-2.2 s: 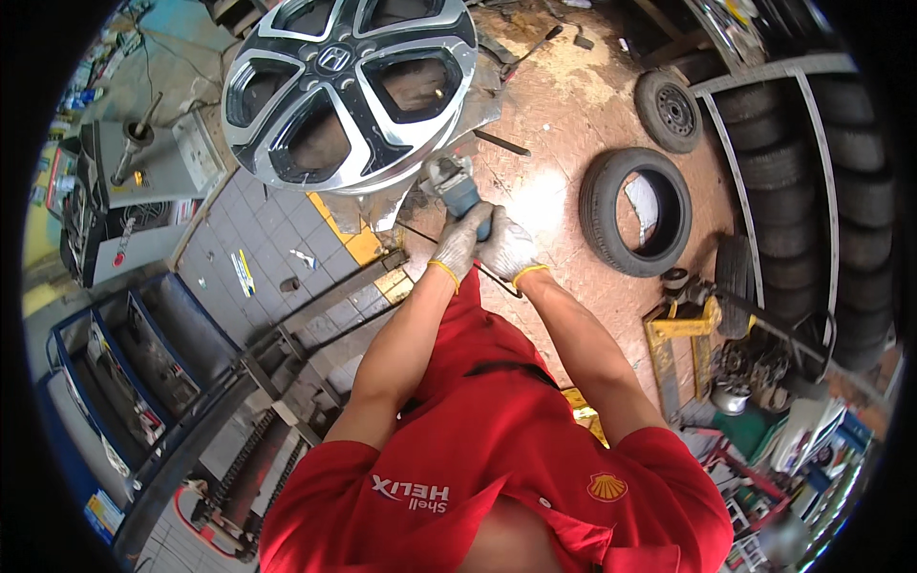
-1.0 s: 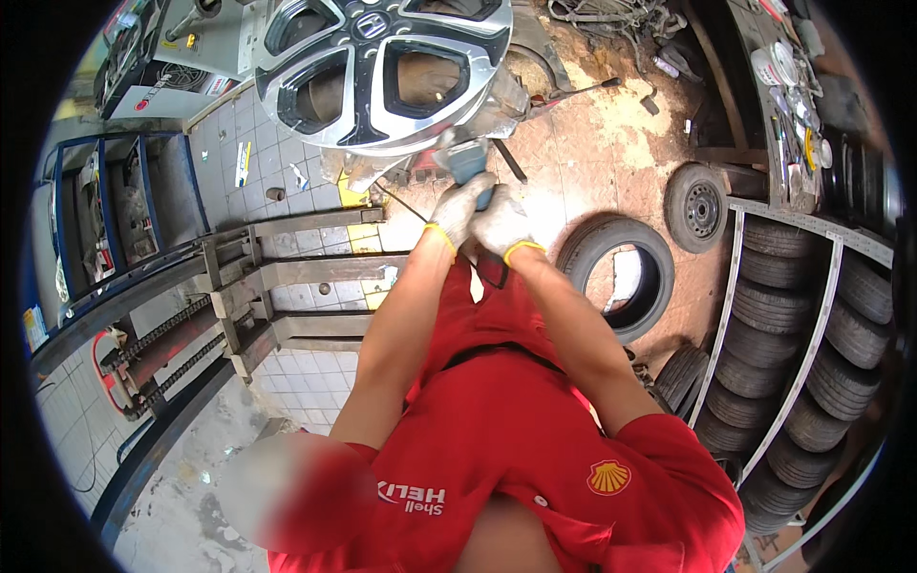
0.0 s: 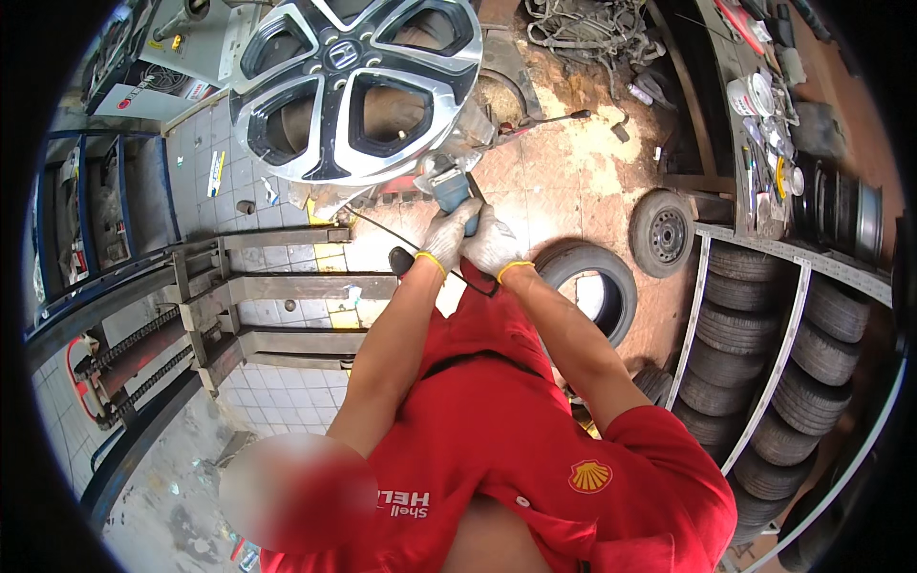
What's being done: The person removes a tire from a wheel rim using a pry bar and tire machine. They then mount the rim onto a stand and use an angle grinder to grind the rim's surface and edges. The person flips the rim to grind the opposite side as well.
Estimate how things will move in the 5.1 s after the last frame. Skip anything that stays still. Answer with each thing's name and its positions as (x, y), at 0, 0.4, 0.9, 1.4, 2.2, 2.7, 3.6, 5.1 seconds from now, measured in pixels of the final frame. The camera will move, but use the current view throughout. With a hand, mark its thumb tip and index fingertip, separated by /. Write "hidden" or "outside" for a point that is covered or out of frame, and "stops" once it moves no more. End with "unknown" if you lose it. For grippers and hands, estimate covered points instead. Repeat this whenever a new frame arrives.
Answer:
blue and silver angle grinder: (451, 191) (485, 142) (393, 224) (284, 328) (236, 330) (241, 312) (254, 297) (319, 226)
left hand: (476, 198)/(473, 203) (512, 152)/(510, 162) (420, 228)/(421, 229) (300, 319)/(299, 309) (244, 316)/(239, 313) (253, 300)/(249, 296) (266, 289)/(261, 285) (330, 241)/(336, 234)
right hand: (455, 241)/(479, 217) (482, 190)/(505, 174) (422, 266)/(433, 237) (318, 345)/(305, 309) (465, 252)/(477, 236) (477, 264)/(484, 254) (477, 263)/(483, 256) (315, 279)/(344, 243)

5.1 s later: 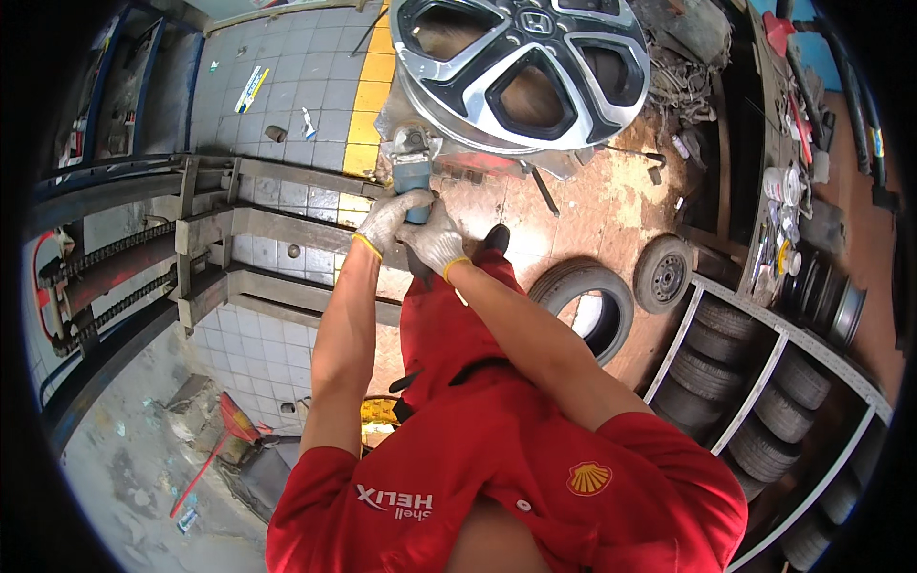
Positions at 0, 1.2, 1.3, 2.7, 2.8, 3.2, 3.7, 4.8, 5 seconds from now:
blue and silver angle grinder: (411, 175) (431, 162) (436, 165) (473, 189) (488, 197) (532, 196) (502, 184) (586, 169) (553, 187)
left hand: (426, 195)/(425, 189) (452, 178)/(449, 181) (457, 183)/(454, 185) (498, 205)/(494, 202) (512, 209)/(508, 206) (556, 210)/(547, 210) (526, 199)/(520, 200) (606, 185)/(597, 186) (576, 198)/(569, 198)
right hand: (391, 231)/(427, 202) (411, 209)/(425, 200) (416, 212)/(429, 205) (481, 245)/(498, 214) (496, 247)/(512, 216) (528, 245)/(542, 220) (514, 243)/(511, 224) (581, 215)/(581, 199) (562, 234)/(563, 211)

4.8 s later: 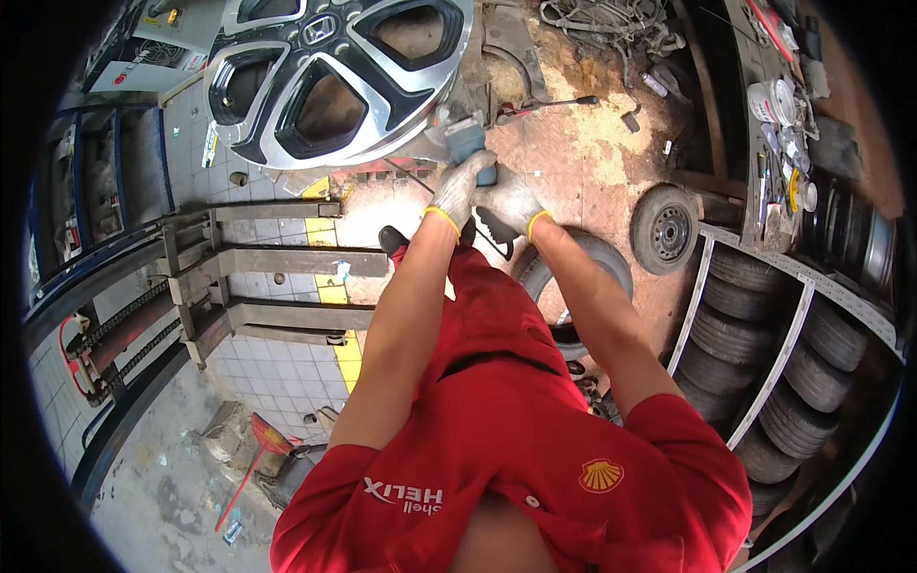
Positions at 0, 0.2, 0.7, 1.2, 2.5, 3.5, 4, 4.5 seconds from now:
blue and silver angle grinder: (466, 143) (431, 176) (471, 132) (368, 220) (242, 272) (249, 256) (254, 254) (263, 252)
left hand: (489, 155)/(488, 159) (457, 180)/(459, 181) (494, 147)/(494, 149) (389, 224)/(394, 222) (253, 263)/(247, 258) (264, 254)/(261, 246) (270, 255)/(269, 246) (279, 255)/(277, 247)
right hand: (467, 198)/(478, 177) (448, 226)/(459, 197) (471, 186)/(484, 164) (385, 269)/(401, 232) (465, 230)/(472, 224) (461, 239)/(471, 235) (453, 242)/(463, 236) (410, 253)/(419, 237)

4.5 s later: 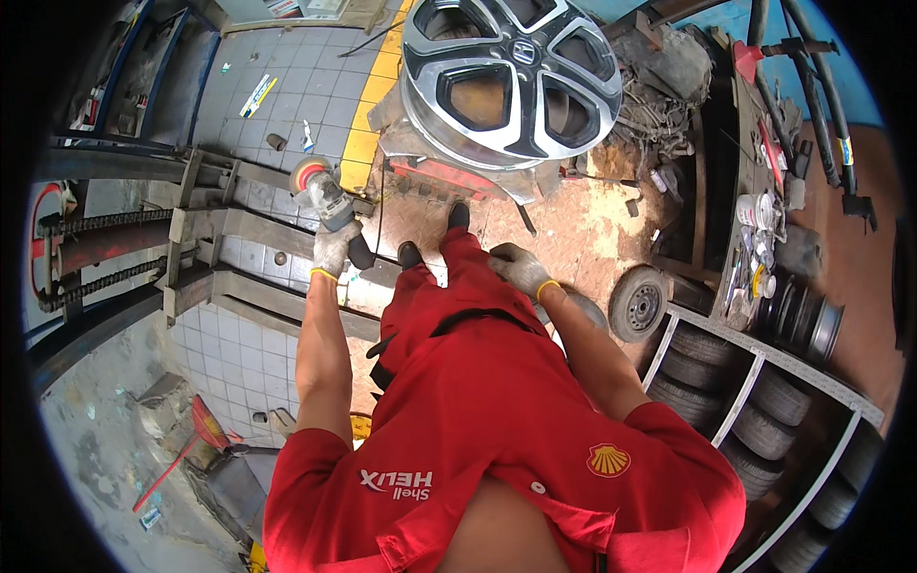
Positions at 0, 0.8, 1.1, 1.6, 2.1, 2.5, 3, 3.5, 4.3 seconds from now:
blue and silver angle grinder: (337, 213) (349, 179) (340, 166) (347, 144) (364, 136) (374, 115) (383, 143) (375, 127) (381, 116)
left hand: (358, 223)/(351, 215) (373, 195)/(366, 189) (362, 182)/(356, 177) (368, 158)/(366, 153) (365, 144)/(370, 153) (371, 125)/(375, 135) (382, 157)/(386, 165) (377, 144)/(381, 152) (381, 134)/(384, 142)
right hand: (491, 260)/(493, 251) (447, 247)/(452, 229) (410, 217)/(414, 196) (355, 193)/(371, 166) (335, 166)/(356, 163) (339, 139)/(360, 139) (348, 166)/(374, 172) (343, 151)/(372, 158) (346, 137)/(368, 147)

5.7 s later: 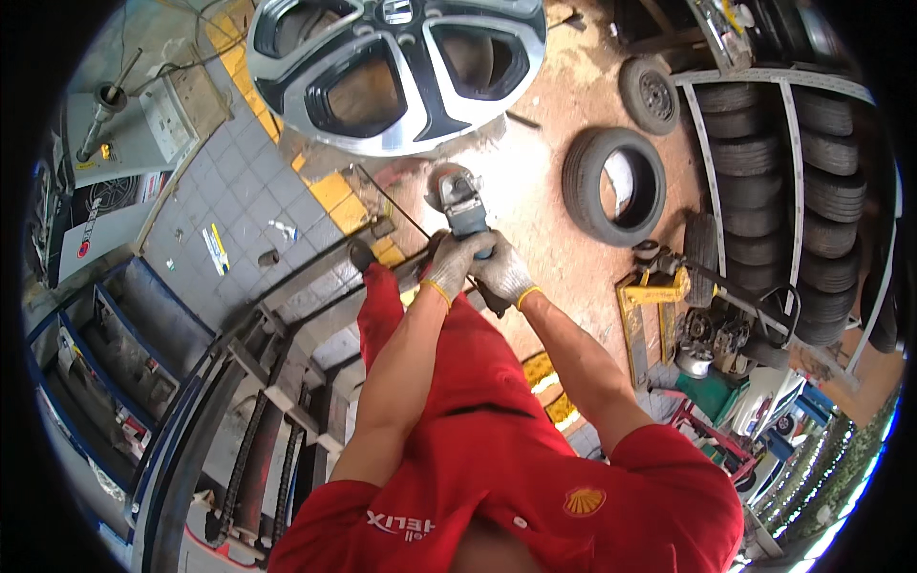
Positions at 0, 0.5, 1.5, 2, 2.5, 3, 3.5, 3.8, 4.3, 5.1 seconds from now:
blue and silver angle grinder: (467, 219) (442, 194) (485, 162) (430, 195) (340, 270) (320, 297) (266, 321) (242, 328) (227, 335) (169, 350)
silver and black alloy wheel rim: (397, 43) (397, 43) (397, 43) (397, 43) (397, 43) (397, 43) (397, 43) (394, 33) (393, 32) (384, 30)
left hand: (488, 234)/(485, 229) (467, 204)/(468, 202) (504, 178)/(506, 179) (447, 207)/(450, 205) (357, 264)/(358, 257) (301, 320)/(326, 280) (289, 315)/(278, 302) (266, 320)/(251, 307) (247, 325)/(230, 314) (182, 339)/(167, 328)
right hand: (461, 264)/(479, 236) (443, 236)/(457, 209) (476, 206)/(488, 185) (435, 239)/(444, 216) (382, 322)/(375, 263) (358, 338)/(344, 280) (374, 116)/(400, 68) (399, 85)/(447, 41) stops

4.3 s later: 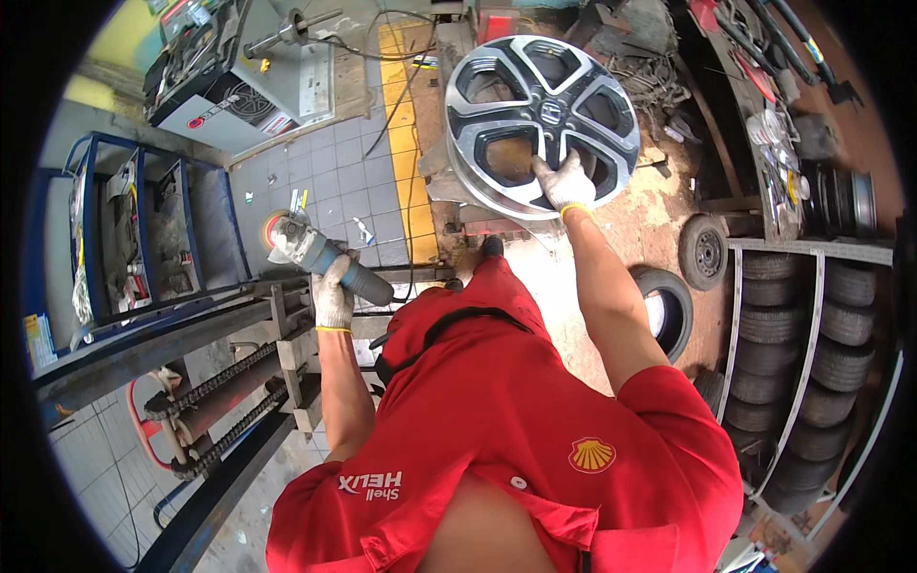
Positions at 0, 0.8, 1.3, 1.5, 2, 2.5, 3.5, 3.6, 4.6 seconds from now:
blue and silver angle grinder: (321, 256) (265, 233) (275, 118) (282, 101) (313, 58) (339, 31) (321, 41) (319, 42) (288, 79)
silver and black alloy wheel rim: (542, 126) (536, 120) (544, 118) (542, 116) (538, 117) (519, 101) (333, 225) (330, 225) (349, 201)
left hand: (344, 258)/(332, 244) (285, 233)/(272, 218) (291, 130)/(289, 116) (295, 109)/(295, 96) (320, 69)/(328, 57) (337, 39)/(351, 34) (312, 52)/(329, 49) (310, 54)/(327, 50) (274, 91)/(286, 89)
right hand: (533, 160)/(576, 152) (536, 162)/(576, 150) (539, 168)/(579, 152) (538, 158)/(577, 146) (531, 93)/(516, 107) (546, 107)/(540, 103) (323, 275)/(334, 258) (320, 272)/(331, 257) (327, 208)/(335, 200)

